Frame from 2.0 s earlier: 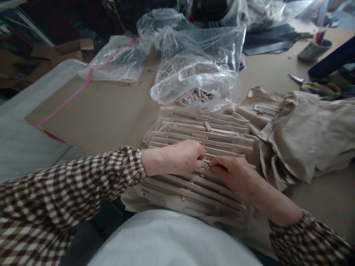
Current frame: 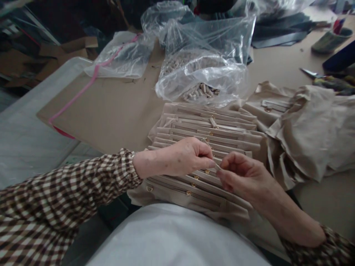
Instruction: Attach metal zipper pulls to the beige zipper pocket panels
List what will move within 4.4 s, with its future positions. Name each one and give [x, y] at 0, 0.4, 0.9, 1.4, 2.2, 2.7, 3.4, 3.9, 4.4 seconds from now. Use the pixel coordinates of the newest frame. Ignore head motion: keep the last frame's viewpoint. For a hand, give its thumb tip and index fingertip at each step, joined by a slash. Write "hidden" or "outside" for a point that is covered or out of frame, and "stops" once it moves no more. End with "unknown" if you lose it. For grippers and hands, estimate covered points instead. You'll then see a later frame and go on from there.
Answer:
zipper pull with beige tab: [217, 166] [210, 169] [207, 166] [203, 163] stops
zipper pull with beige tab: hidden hidden hidden hidden [202, 162] [199, 174] [197, 173] [190, 171] [190, 171]
left hand: [216, 165]/[207, 169] [207, 166]/[200, 172] [200, 162]/[195, 168] [214, 145]/[207, 155] [216, 153]/[204, 170] [198, 171]/[191, 178] [194, 173]/[189, 177] [204, 147]/[198, 156] [202, 138]/[199, 153]
right hand: [214, 170]/[223, 172] [211, 174]/[210, 179] [215, 172]/[213, 176] [212, 163]/[209, 165] [210, 164]/[211, 172] [208, 177]/[201, 180] [205, 175]/[202, 179] [200, 169]/[196, 171] [189, 166]/[183, 165]

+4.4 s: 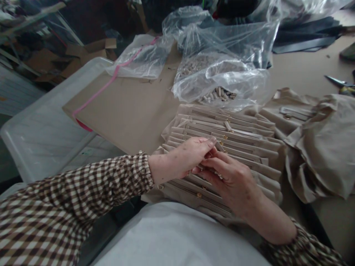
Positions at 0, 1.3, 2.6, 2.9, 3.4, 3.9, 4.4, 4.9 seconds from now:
zipper pull with beige tab: [206, 167] [206, 182] hidden hidden hidden hidden hidden hidden
zipper pull with beige tab: hidden hidden [208, 179] [206, 168] [200, 199] [197, 192] [197, 191] [198, 187]
left hand: [219, 141]/[215, 155] [202, 182]/[195, 188] [223, 144]/[221, 161] [217, 145]/[210, 172] [201, 202]/[196, 207] [195, 193]/[186, 197] [192, 190]/[184, 193] [191, 190]/[184, 192]
right hand: [204, 167]/[199, 166] [215, 187]/[207, 189] [201, 172]/[195, 169] [208, 172]/[206, 175] [206, 199]/[204, 209] [209, 198]/[205, 204] [209, 197]/[202, 198] [208, 195]/[204, 196]

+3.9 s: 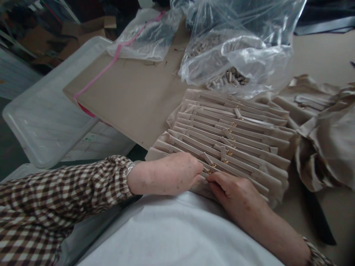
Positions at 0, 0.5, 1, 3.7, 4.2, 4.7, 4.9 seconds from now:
black and yellow mallet: [315, 212] [315, 212] [315, 212] outside [345, 183] [329, 147] [324, 115]
zipper pull with beige tab: [205, 176] [204, 175] [204, 172] hidden [195, 175] stops
right hand: [214, 183]/[209, 190] [214, 183]/[206, 184] [213, 181]/[209, 182] [299, 195]/[300, 189] unknown

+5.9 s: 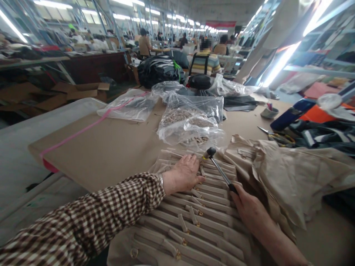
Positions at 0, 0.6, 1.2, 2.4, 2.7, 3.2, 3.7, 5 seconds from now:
black and yellow mallet: [222, 173] [229, 173] [226, 177] [230, 183] [230, 181] [229, 182] [237, 183] [244, 214]
left hand: [205, 178]/[199, 160] [206, 178]/[201, 159] [204, 185]/[199, 165] [203, 183]/[196, 162] [206, 178]/[199, 156] [201, 184]/[200, 167] [195, 180]/[199, 168] [199, 207]/[203, 186]
right hand: [233, 191]/[228, 188] [239, 194]/[234, 192] [238, 199]/[233, 194] [242, 207]/[239, 207] [243, 204]/[242, 205] [241, 205]/[240, 205] [244, 210]/[242, 204] [259, 255]/[255, 248]

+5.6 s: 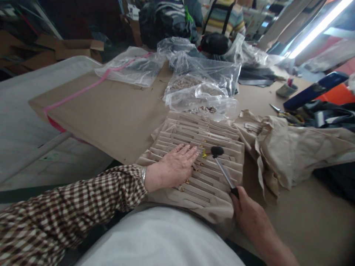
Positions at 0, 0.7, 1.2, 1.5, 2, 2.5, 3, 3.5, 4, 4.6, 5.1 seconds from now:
stack of beige zipper pocket panels: [194, 164] [194, 164] [194, 164] [196, 161] [194, 166] [194, 166] [194, 166] [194, 166] [194, 161] [156, 150] [104, 105]
black and yellow mallet: [225, 174] [243, 184] [225, 187] [238, 170] [225, 176] [233, 170] [238, 185] hidden hidden hidden [272, 209]
left hand: [192, 168]/[198, 154] [192, 167]/[198, 153] [191, 167]/[197, 153] [198, 151]/[202, 140] [188, 169]/[191, 153] [188, 168]/[191, 152] [186, 167]/[191, 151] [172, 157]/[175, 137] unknown
right hand: [240, 195]/[237, 196] [240, 212]/[239, 209] [236, 222]/[235, 223] [242, 208]/[242, 205] [235, 205]/[232, 203] [237, 201]/[236, 200] [234, 217]/[233, 215] unknown

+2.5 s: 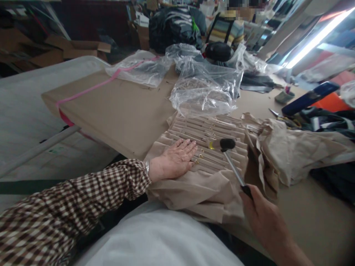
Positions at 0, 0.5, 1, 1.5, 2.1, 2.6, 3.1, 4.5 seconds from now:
stack of beige zipper pocket panels: [200, 160] [200, 160] [200, 160] [198, 157] [165, 145] [117, 101] [120, 110] [120, 110]
black and yellow mallet: [235, 169] [239, 184] hidden hidden hidden [274, 208] stops
beige zipper pocket panel: hidden hidden hidden hidden hidden hidden [278, 137] [265, 179]
left hand: [194, 163]/[197, 149] [192, 162]/[197, 148] [179, 151]/[182, 133] unknown
right hand: [241, 195]/[239, 194] [238, 209]/[237, 207] unknown

